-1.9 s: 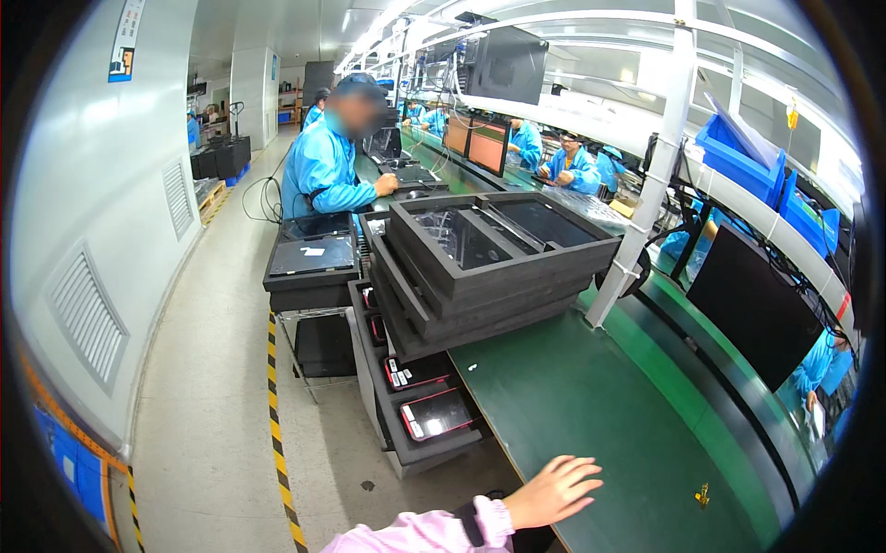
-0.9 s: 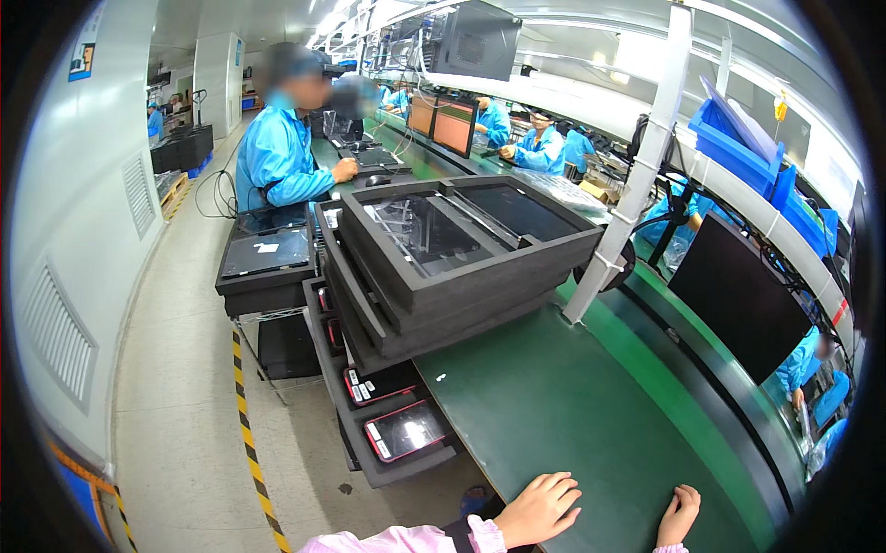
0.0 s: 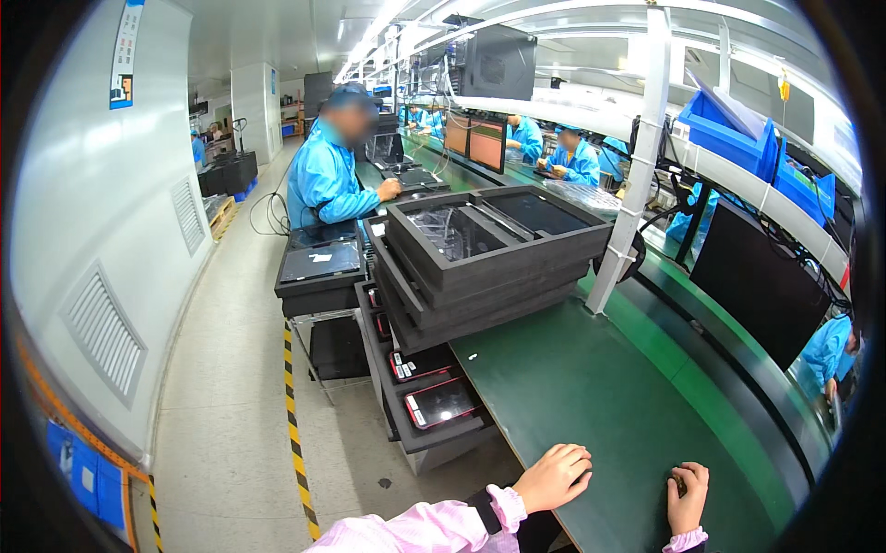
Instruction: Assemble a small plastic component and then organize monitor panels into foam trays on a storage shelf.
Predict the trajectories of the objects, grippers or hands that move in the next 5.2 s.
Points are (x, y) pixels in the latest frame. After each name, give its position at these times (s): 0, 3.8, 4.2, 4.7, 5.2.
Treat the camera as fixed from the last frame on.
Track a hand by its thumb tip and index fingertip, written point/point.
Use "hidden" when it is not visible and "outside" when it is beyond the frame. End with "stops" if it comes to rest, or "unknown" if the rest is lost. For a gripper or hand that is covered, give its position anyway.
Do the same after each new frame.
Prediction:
left hand: (588, 475)/(586, 466) outside outside outside unknown

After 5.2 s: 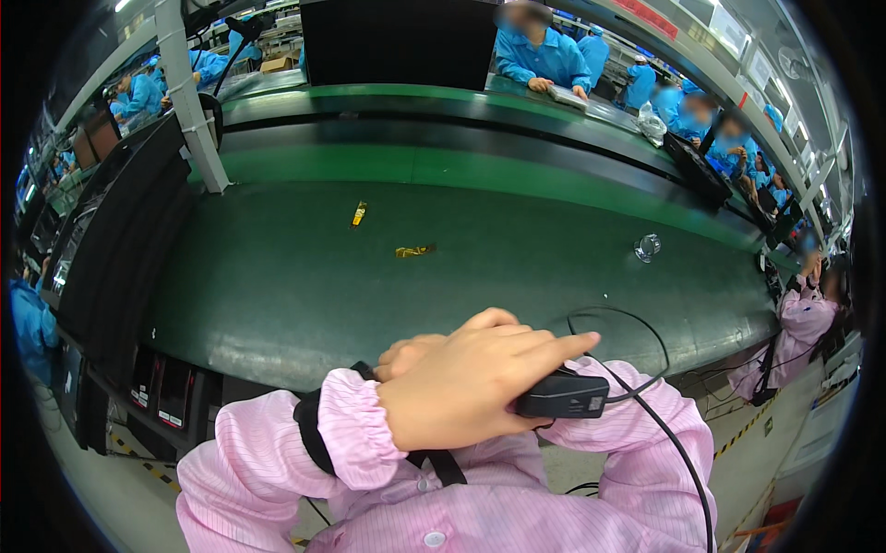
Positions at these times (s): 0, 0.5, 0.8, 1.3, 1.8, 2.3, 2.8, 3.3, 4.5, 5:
left hand: (547, 421)/(599, 348) (497, 489)/(531, 478) (495, 491)/(531, 480) (509, 447)/(514, 416) (413, 305)/(409, 279) (443, 347)/(445, 333) (472, 345)/(472, 336) (452, 305)/(445, 298) (360, 231)/(350, 203) (370, 229)/(372, 210)
right hand: (397, 378)/(407, 365) (373, 392)/(382, 372) (370, 401)/(379, 383) (350, 388)/(357, 377) (389, 457)/(388, 443) (301, 345)/(313, 295) (321, 432)/(245, 350) (299, 447)/(219, 367) (407, 262)/(405, 232) (389, 220)/(388, 204)

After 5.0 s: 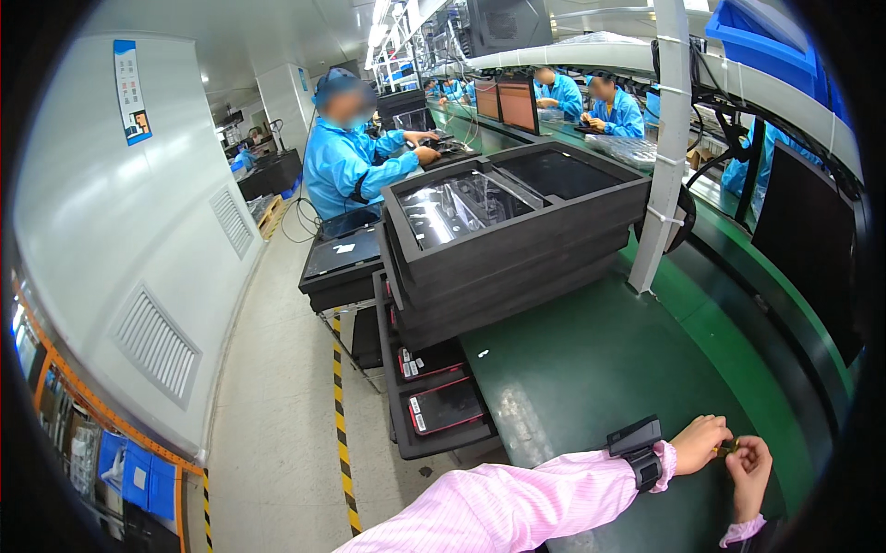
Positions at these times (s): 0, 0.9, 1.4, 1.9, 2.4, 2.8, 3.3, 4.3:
small yellow flex component: (727, 447) (731, 445) (725, 440) (715, 463) (721, 448) (721, 453) (721, 442) (728, 439)
left hand: (711, 450)/(726, 436) (730, 448)/(730, 442) stops
right hand: (729, 462)/(739, 446) (736, 448)/(734, 447) (721, 454)/(726, 439) (723, 455)/(723, 449) stops

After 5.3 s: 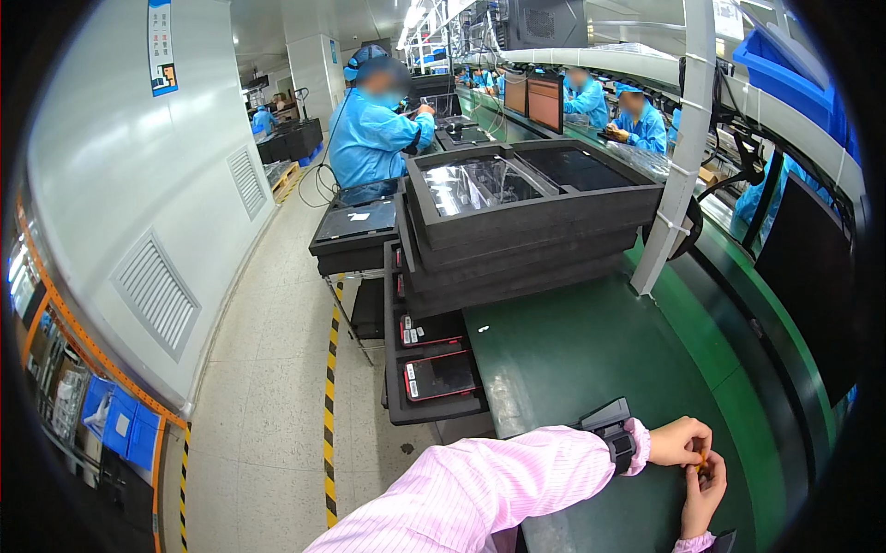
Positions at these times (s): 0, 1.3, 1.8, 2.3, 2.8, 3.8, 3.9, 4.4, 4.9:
right hand: (693, 465)/(700, 457) (706, 461)/(699, 467) (713, 461)/(700, 468) (700, 463)/(698, 465) (691, 468)/(703, 454) (702, 464)/(705, 459) (701, 465)/(704, 459) stops

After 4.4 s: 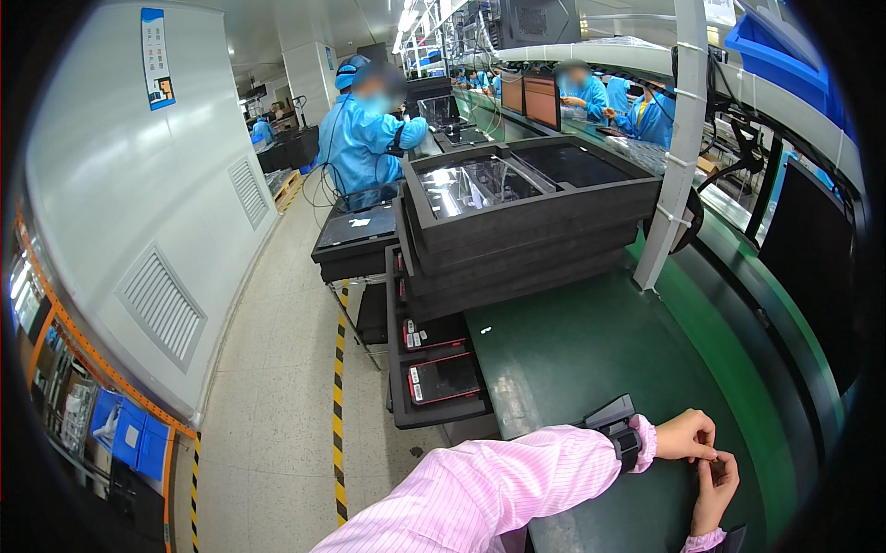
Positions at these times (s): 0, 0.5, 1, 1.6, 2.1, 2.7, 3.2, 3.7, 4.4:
left hand: (711, 454)/(701, 451) (709, 456)/(703, 451) (750, 403)/(743, 409) unknown
right hand: (702, 462)/(711, 456) (703, 460)/(706, 461) (711, 456)/(712, 459) (734, 450)/(737, 444) (701, 434)/(702, 431) (663, 433)/(662, 431) (706, 457)/(705, 455) (701, 465)/(706, 462) (713, 443)/(716, 443)

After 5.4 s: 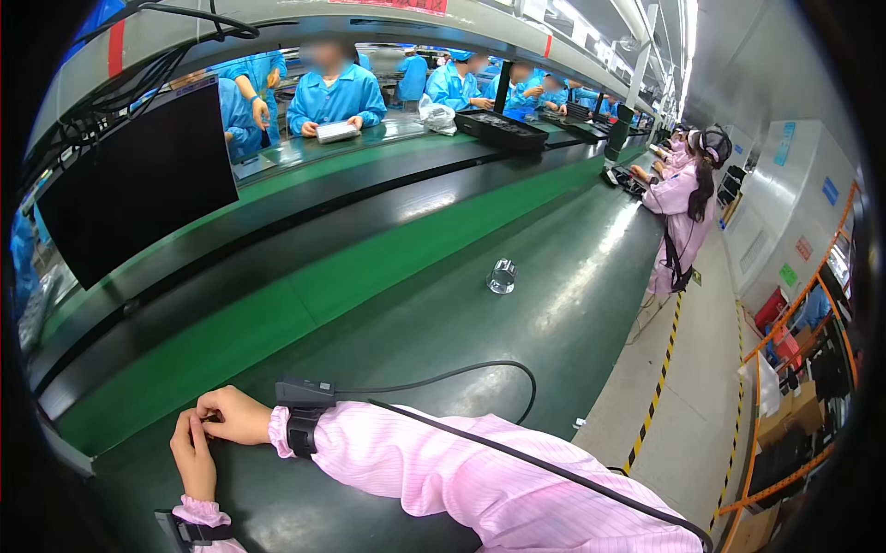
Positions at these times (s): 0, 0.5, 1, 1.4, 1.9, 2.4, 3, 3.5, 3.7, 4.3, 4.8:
small yellow flex component: (208, 418) (204, 416) (203, 415) (203, 406) (193, 438) (200, 421) (186, 417) (196, 408) (198, 410) (199, 418) (200, 425)
left hand: (192, 414)/(204, 417) (191, 412)/(201, 415) (186, 411)/(197, 411) (184, 414)/(184, 404) (177, 412)/(181, 415) (182, 411)/(185, 412) (180, 417)/(171, 401) (194, 416)/(186, 409) (199, 416)/(191, 407) (197, 414)/(192, 406) (213, 421)/(206, 414)
right hand: (203, 425)/(207, 419) (202, 423)/(206, 415) (201, 419)/(202, 414) (198, 415)/(197, 406) (194, 427)/(198, 418) (200, 435)/(198, 419) (195, 425)/(195, 410) (204, 417)/(195, 388) (207, 421)/(198, 397) (210, 415)/(202, 394) (213, 414)/(206, 402)

